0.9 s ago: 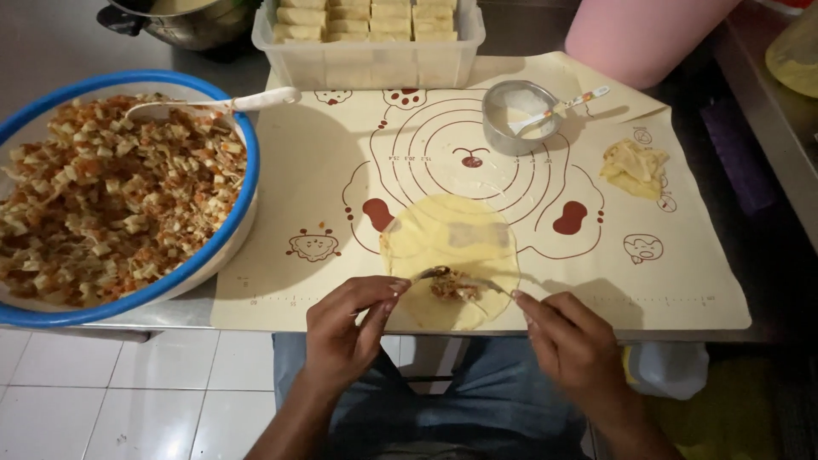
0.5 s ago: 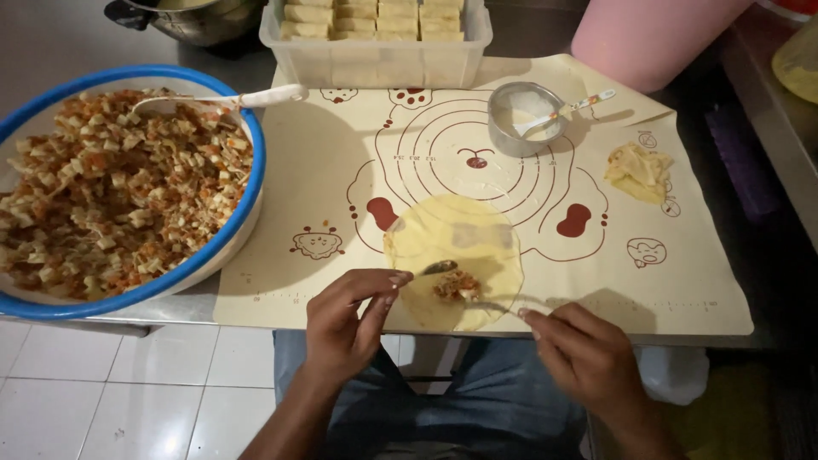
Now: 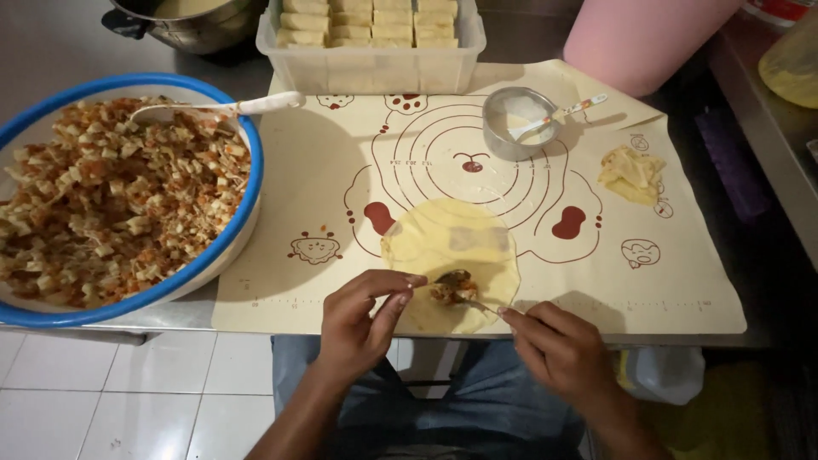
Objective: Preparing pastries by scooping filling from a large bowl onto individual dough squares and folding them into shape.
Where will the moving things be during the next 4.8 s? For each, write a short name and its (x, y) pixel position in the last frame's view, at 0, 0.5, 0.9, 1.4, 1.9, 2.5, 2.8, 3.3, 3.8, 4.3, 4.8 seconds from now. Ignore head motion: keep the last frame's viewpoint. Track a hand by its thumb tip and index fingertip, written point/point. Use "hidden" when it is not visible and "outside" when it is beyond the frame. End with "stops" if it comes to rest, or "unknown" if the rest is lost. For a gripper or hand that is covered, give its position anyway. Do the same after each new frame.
metal spoon: (435, 281) (88, 237) (117, 263) stops
metal fork: (486, 307) (163, 212) (178, 225) stops
thin round yellow dough wrapper: (450, 264) (450, 264) (450, 264) (449, 269) (449, 270) (441, 270) (432, 270) (435, 263) (428, 253) (428, 245) (446, 239)
left hand: (401, 292)/(407, 290) (85, 256)/(112, 271) (134, 299)/(164, 266) (517, 259)/(531, 258) (504, 253)/(500, 256) (492, 241)/(495, 248) (472, 233)/(483, 241) (436, 246)/(439, 249) (388, 225)/(379, 230) (384, 225)/(383, 218) (399, 205)/(417, 184)
right hand: (517, 328)/(504, 311) (221, 229)/(196, 216) (326, 294)/(316, 248) (548, 312)/(559, 287) (500, 293)/(519, 267) (495, 291)/(497, 288) (474, 290)/(474, 280) (457, 320)/(459, 296) (413, 329)/(412, 316) (418, 307)/(407, 307) (431, 303)/(427, 293)

